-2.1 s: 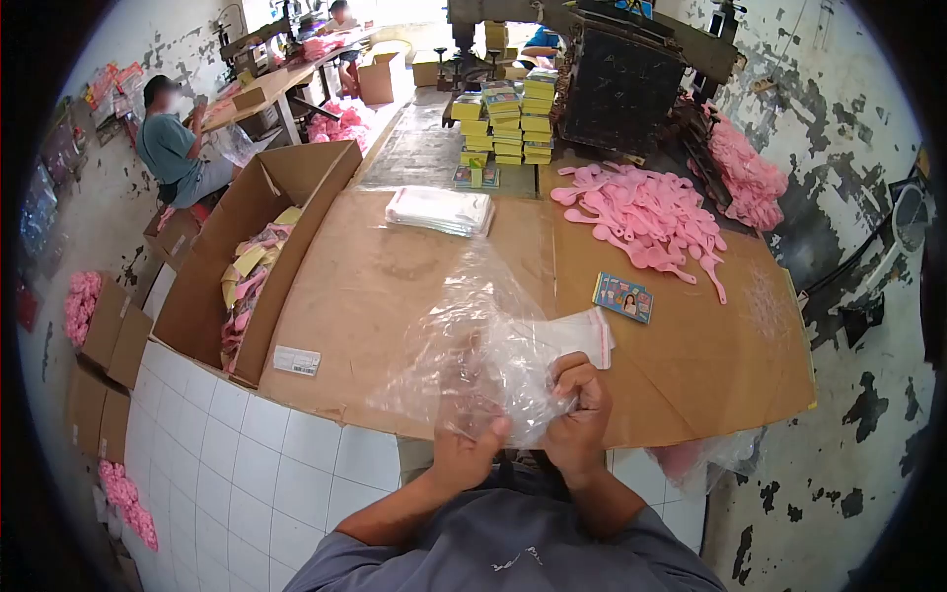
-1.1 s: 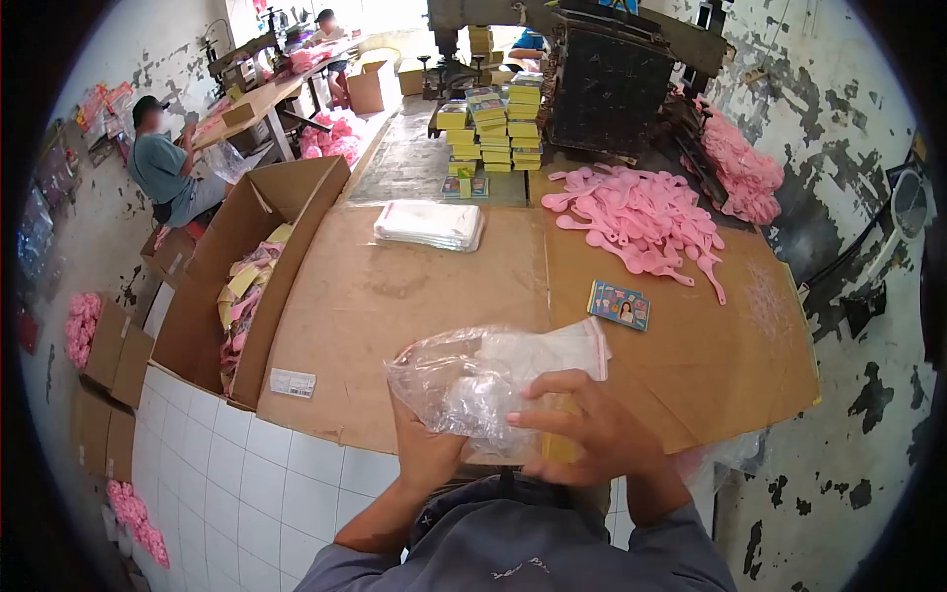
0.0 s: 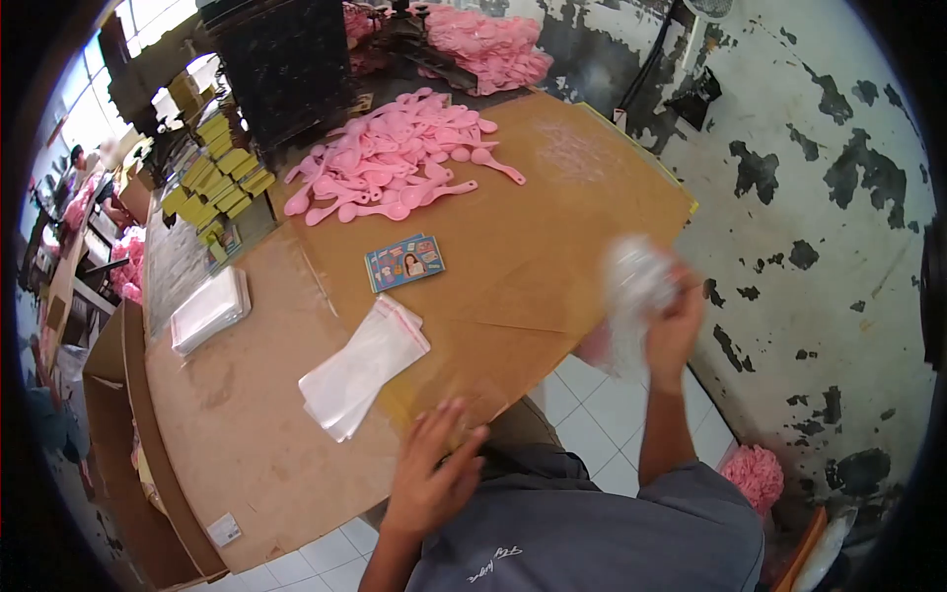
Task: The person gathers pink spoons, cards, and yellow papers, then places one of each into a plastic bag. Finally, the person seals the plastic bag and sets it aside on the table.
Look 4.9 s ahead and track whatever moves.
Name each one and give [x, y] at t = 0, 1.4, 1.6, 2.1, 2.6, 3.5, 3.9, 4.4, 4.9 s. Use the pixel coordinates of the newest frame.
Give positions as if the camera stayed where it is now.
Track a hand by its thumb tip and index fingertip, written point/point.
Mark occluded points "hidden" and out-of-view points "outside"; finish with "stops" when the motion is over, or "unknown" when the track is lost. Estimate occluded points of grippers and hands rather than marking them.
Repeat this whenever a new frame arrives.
small clear plastic bag: hidden hidden hidden [312, 366] [300, 369] [298, 405] [299, 399] [310, 404] [304, 392]
blue picture card with yellow back: [405, 263] [405, 263] [405, 263] [384, 265] [355, 275] [323, 327] [326, 335] [334, 362] [311, 365]
left hand: [467, 460]/[475, 429] [364, 403]/[325, 336] [368, 392]/[331, 338] [304, 361]/[289, 350] [281, 355]/[277, 350] [280, 359]/[296, 360] [290, 364]/[300, 363] [307, 376]/[309, 364] [294, 369]/[290, 347]
right hand: [641, 303]/[663, 285] [642, 229]/[644, 224] [448, 273]/[433, 236] [385, 274]/[370, 244] [354, 277]/[348, 266] [315, 317]/[308, 306] [321, 311]/[307, 310] [320, 346]/[303, 338] [320, 345]/[311, 331]

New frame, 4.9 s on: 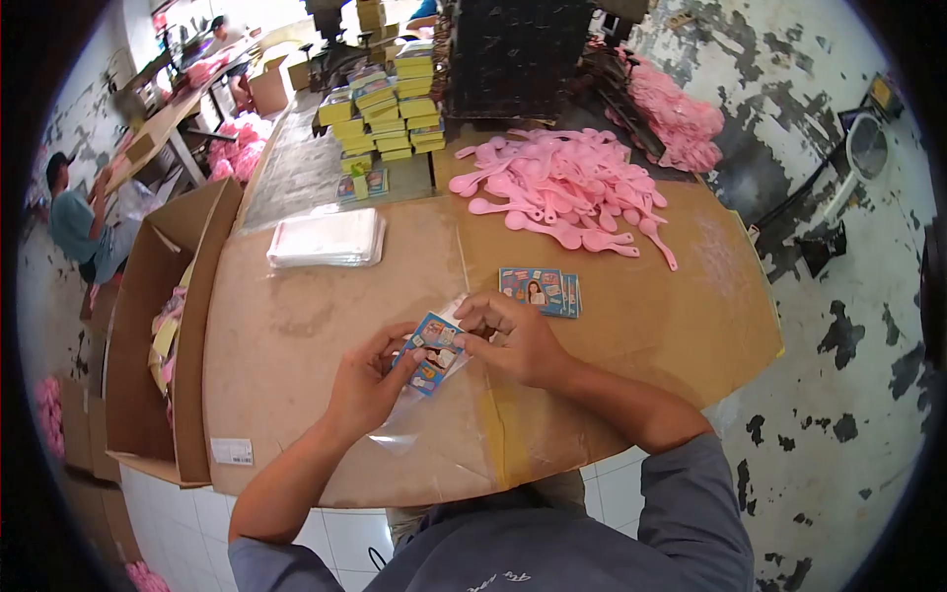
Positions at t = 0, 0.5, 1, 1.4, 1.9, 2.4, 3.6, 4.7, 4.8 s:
small clear plastic bag: [420, 379] [420, 389] [418, 389] [425, 393] [427, 397] [427, 394] [418, 388] [416, 400] [416, 400]
blue picture card with yellow back: [432, 352] [420, 393] [417, 380] [425, 386] [425, 395] [421, 398] [411, 404] [409, 412] [410, 412]
pink plastic spoon: [536, 226] [536, 226] [534, 231] [514, 263] [482, 306] [445, 341] [424, 359] hidden hidden
left hand: [422, 353]/[424, 328] [423, 363]/[425, 334] [420, 351]/[425, 336] [426, 356]/[431, 333] [434, 369]/[440, 341] [427, 359]/[435, 341] [414, 363]/[416, 333] [422, 382]/[413, 331] [422, 383]/[412, 331]
right hand: [462, 343]/[457, 324] [461, 356]/[453, 343] [552, 250]/[549, 232] [523, 273]/[514, 240] [479, 303]/[482, 244] [459, 334]/[453, 291] [440, 290]/[441, 273] [427, 341]/[418, 329] [430, 343]/[420, 330]

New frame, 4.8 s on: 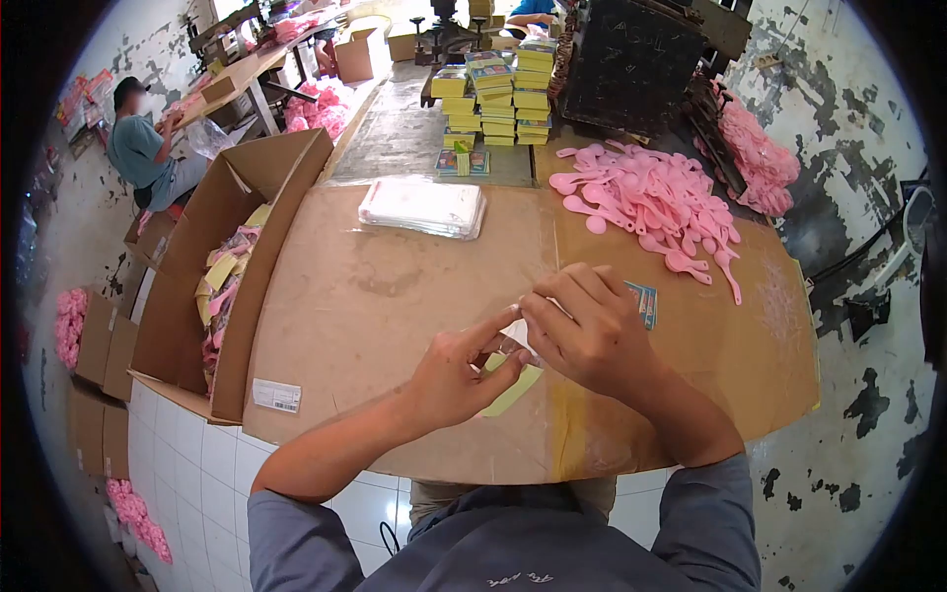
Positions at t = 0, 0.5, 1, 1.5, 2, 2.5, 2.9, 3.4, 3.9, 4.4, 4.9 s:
small clear plastic bag: [511, 374] [508, 370] [505, 360] [515, 354] [530, 350] [530, 356] [535, 358] [519, 329] hidden hidden hidden
blue picture card with yellow back: [511, 383] [507, 379] [503, 372] [512, 374] [531, 362] [530, 357] [535, 358] [521, 326] hidden hidden hidden
pink plastic spoon: hidden hidden hidden [517, 341] [533, 397] [530, 394] [535, 395] [528, 373] hidden hidden hidden
blue picture card with yellow back: [616, 295] [616, 295] [616, 295] [616, 295] [616, 295] [616, 295] [616, 295] [616, 295] [614, 295] [603, 303] [570, 339]
left hand: [515, 360]/[517, 307] [515, 345]/[521, 305] [503, 317]/[517, 298] [492, 303]/[514, 308] [509, 326]/[518, 313] [504, 327]/[517, 315] [508, 327]/[519, 316] [487, 314]/[492, 298] [493, 306]/[489, 282] [510, 319]/[501, 310] [505, 317]/[503, 304]
right hand: [540, 320]/[537, 306] [630, 237]/[639, 231] [799, 299]/[805, 272] [551, 357]/[544, 327] [549, 323]/[535, 318] [561, 324]/[547, 319] [558, 331]/[547, 318] [568, 321]/[556, 293] [634, 302]/[634, 280] [619, 309]/[617, 297] [573, 345]/[571, 336]

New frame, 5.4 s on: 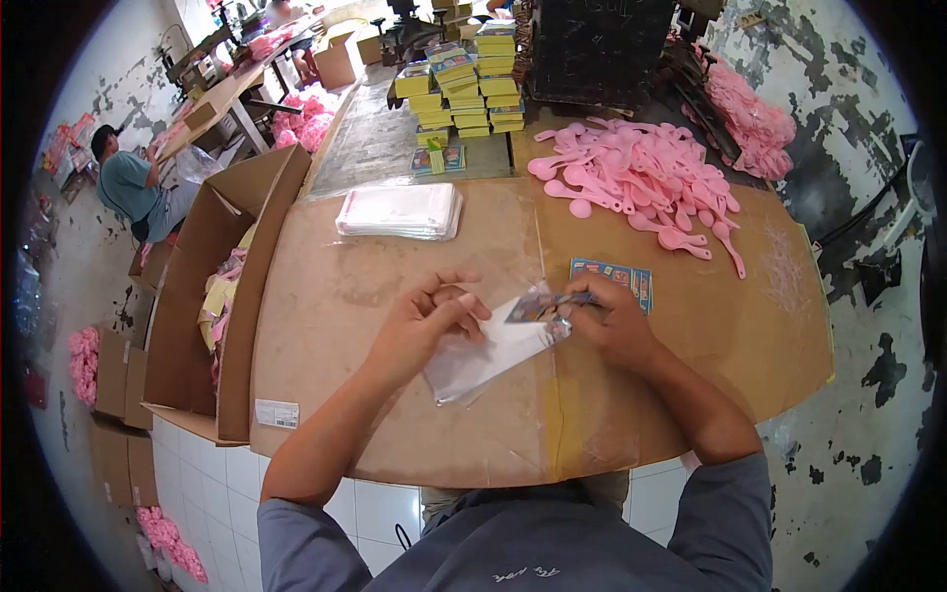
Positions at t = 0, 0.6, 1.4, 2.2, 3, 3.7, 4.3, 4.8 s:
small clear plastic bag: [488, 343] [494, 358] [492, 351] [493, 355] [505, 391] [512, 364] [493, 382] [503, 352]
blue picture card with yellow back: [545, 306] [536, 336] [494, 343] [495, 352] [509, 400] [517, 373] [496, 391] [503, 366]
pink plastic spoon: [729, 246] [729, 246] [727, 239] [568, 305] [504, 400] [505, 409] [470, 429] [489, 415]
left hand: [468, 298]/[475, 282] [502, 336]/[498, 295] [497, 321]/[501, 302] [506, 336]/[509, 312] [506, 366]/[533, 342] [487, 337]/[498, 305] [495, 349]/[496, 310] [484, 317]/[491, 292]
right hand: [567, 314]/[560, 299] [553, 327]/[546, 298] [729, 251]/[735, 243] [588, 305]/[578, 297] [538, 369]/[517, 351] [522, 307]/[514, 288] [524, 296]/[524, 278] [779, 245]/[779, 238]

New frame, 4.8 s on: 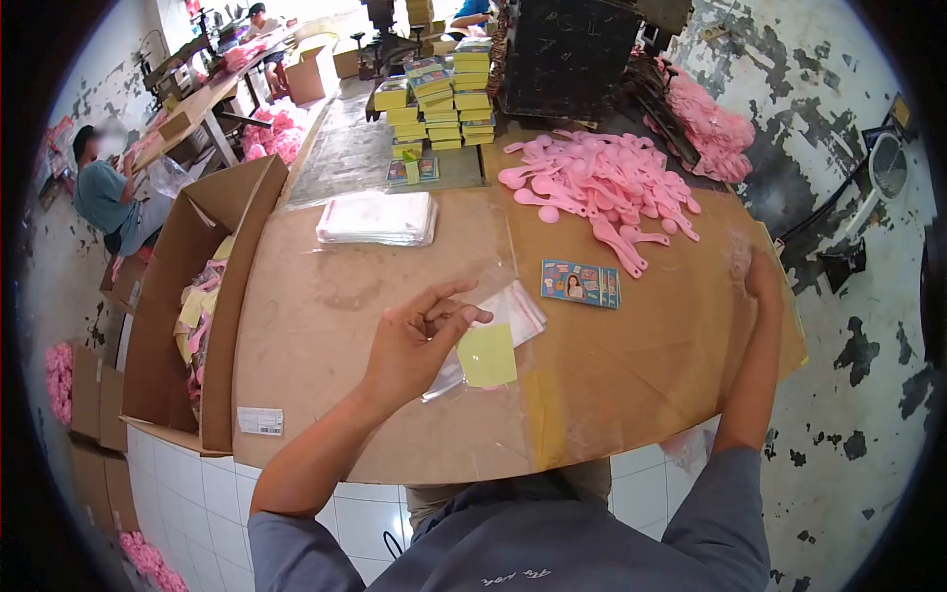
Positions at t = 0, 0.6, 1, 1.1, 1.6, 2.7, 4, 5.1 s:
blue picture card with yellow back: [487, 355] [495, 350] [499, 342] [500, 341] [502, 340] hidden hidden hidden
pink plastic spoon: [479, 397] [494, 384] [500, 381] [502, 379] [504, 378] hidden hidden hidden
blue picture card with yellow back: [571, 281] [571, 281] [571, 281] [571, 281] [571, 281] [570, 280] [548, 284] [490, 326]
left hand: [468, 309]/[473, 287] [478, 315]/[490, 309] [470, 311]/[480, 302] [469, 313]/[480, 301] [469, 315]/[479, 304] [447, 289]/[436, 273] [483, 321]/[469, 280] [484, 324]/[485, 297]
right hand: [739, 239]/[739, 232] [527, 322]/[513, 292] [518, 306]/[508, 298] [521, 304]/[510, 298] [527, 305]/[515, 302] [589, 289]/[586, 265] [561, 279]/[556, 259] [626, 248]/[629, 236]

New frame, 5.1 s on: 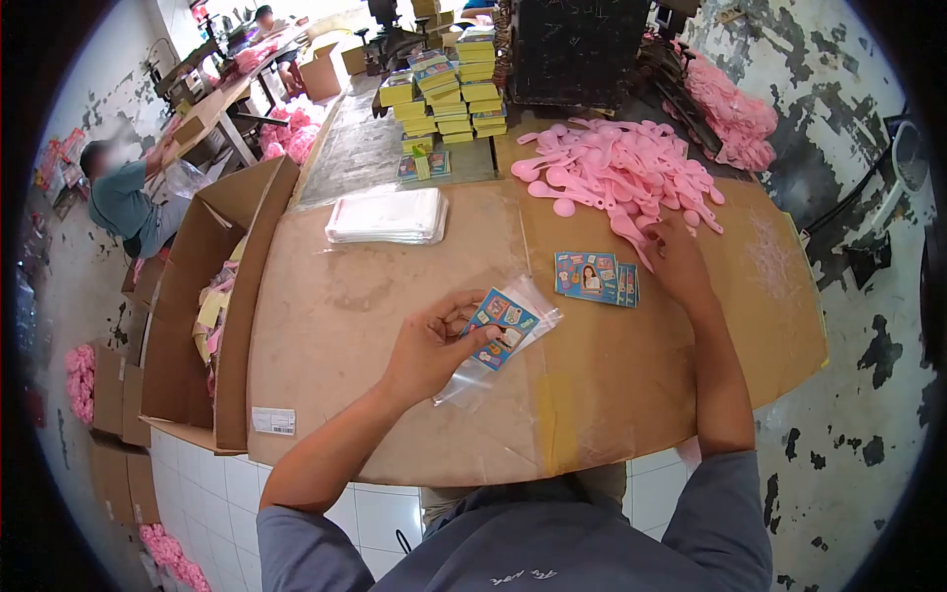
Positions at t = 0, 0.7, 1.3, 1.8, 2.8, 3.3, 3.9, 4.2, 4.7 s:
small clear plastic bag: [485, 352] [488, 363] [489, 377] [498, 362] [491, 379] [490, 343] [496, 326] [499, 329] [508, 342]
blue picture card with yellow back: [499, 329] [494, 354] [491, 381] [502, 364] [492, 391] [492, 371] [502, 351] [504, 350] [508, 345]
pink plastic spoon: [633, 237] [542, 317] [479, 384] [490, 392] hidden hidden hidden hidden hidden
left hand: [491, 327]/[493, 298] [495, 338]/[504, 318] [501, 344]/[510, 332] [496, 350]/[509, 313] [485, 348]/[484, 306] [482, 330]/[491, 295] [479, 318]/[492, 307] [477, 315]/[489, 303] [471, 316]/[483, 301]
right hand: [645, 243]/[648, 229] [571, 307]/[561, 300] [513, 339]/[471, 306] [518, 345]/[491, 325] [502, 321]/[493, 302] [762, 221]/[763, 231] [656, 248]/[650, 228] [521, 315]/[509, 298] [532, 303]/[521, 298]

